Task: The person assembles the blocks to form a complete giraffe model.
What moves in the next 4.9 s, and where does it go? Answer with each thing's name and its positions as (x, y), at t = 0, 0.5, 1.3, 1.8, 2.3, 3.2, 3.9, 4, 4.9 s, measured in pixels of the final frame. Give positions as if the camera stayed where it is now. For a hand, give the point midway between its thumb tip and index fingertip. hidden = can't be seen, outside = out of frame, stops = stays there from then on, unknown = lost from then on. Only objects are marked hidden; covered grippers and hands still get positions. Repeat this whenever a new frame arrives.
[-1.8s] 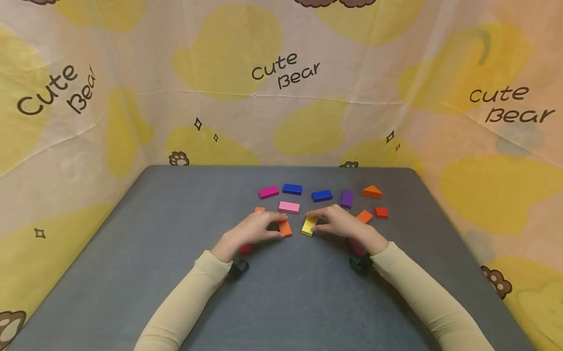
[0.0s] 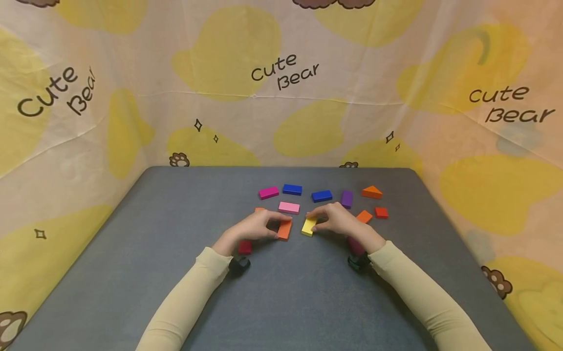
orange rectangular block: (284, 229) (285, 231) (285, 229) (285, 229) (284, 231) (286, 237) stops
left hand: (281, 229) (284, 227) (281, 234) (279, 235) (275, 233) (278, 238) stops

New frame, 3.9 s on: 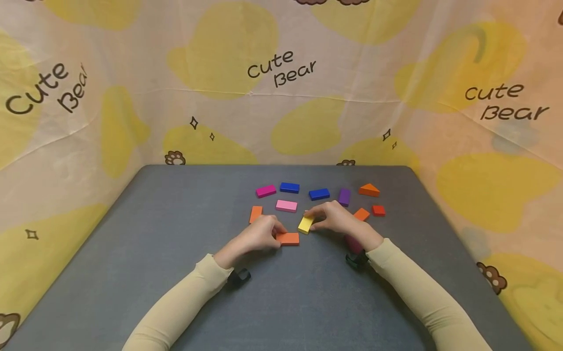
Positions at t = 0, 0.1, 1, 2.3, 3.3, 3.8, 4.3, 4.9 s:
left hand: (280, 239) (280, 239) (279, 240) (280, 241) (277, 251) (276, 250) unknown

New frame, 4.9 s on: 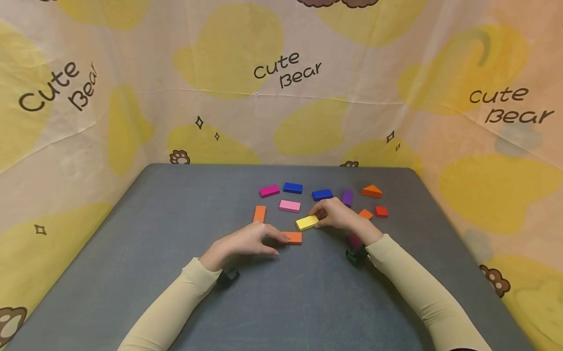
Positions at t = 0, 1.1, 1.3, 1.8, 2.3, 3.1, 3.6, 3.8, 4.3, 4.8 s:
yellow rectangular block: (307, 222) (293, 222) (292, 224) (291, 226) (291, 227) (290, 227) (290, 226) stops
left hand: (280, 250) (280, 250) (280, 250) (280, 250) (280, 250) (280, 250) (282, 247) (284, 241) stops
right hand: (309, 222) (296, 223) (294, 225) (294, 228) (294, 227) (294, 228) (294, 227) (299, 222) (322, 220) (344, 229)

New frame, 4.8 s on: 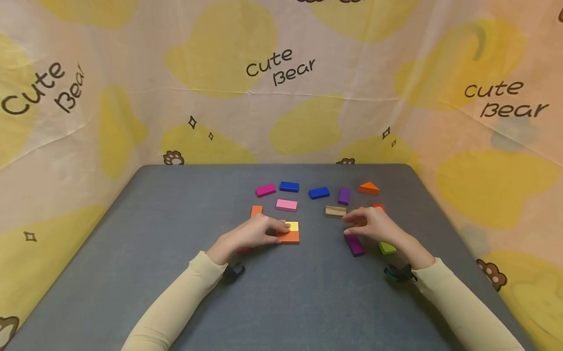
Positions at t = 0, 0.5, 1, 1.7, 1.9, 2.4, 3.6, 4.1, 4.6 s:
dark purple rectangular block: (355, 245) (354, 243) (351, 243) (343, 238) (344, 238) (345, 238) (322, 233) (312, 235) (309, 238)
right hand: (341, 228) (350, 237) (344, 238) (335, 235) (340, 236) (346, 242) (322, 235) (312, 236) (309, 239)

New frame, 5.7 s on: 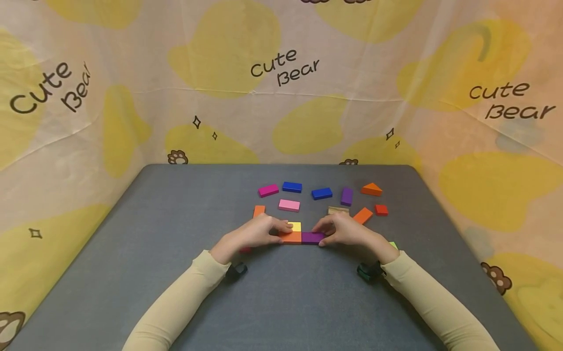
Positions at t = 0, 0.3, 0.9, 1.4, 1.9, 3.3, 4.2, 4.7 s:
tan wooden block: (339, 211) (339, 211) (339, 211) (339, 211) (338, 211) (334, 212) (314, 223) (312, 226)
right hand: (313, 239) (313, 239) (319, 229) (328, 217) (337, 212) (335, 213) (316, 223) (313, 227)

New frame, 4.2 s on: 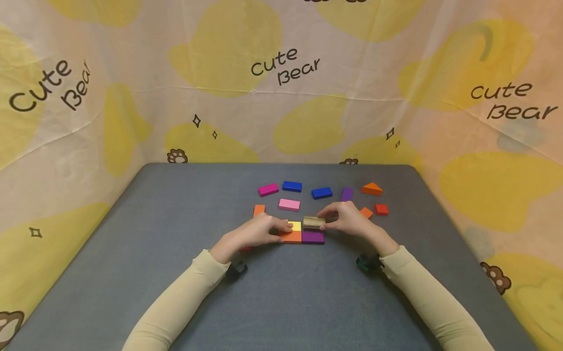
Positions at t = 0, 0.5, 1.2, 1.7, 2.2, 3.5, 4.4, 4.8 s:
orange rectangular block: (366, 213) (366, 213) (366, 213) (366, 213) (366, 213) (363, 216) (359, 217) (349, 222)
right hand: (316, 223) (313, 226) (314, 227) (314, 227) (337, 210) (361, 215) (355, 217) (345, 224)

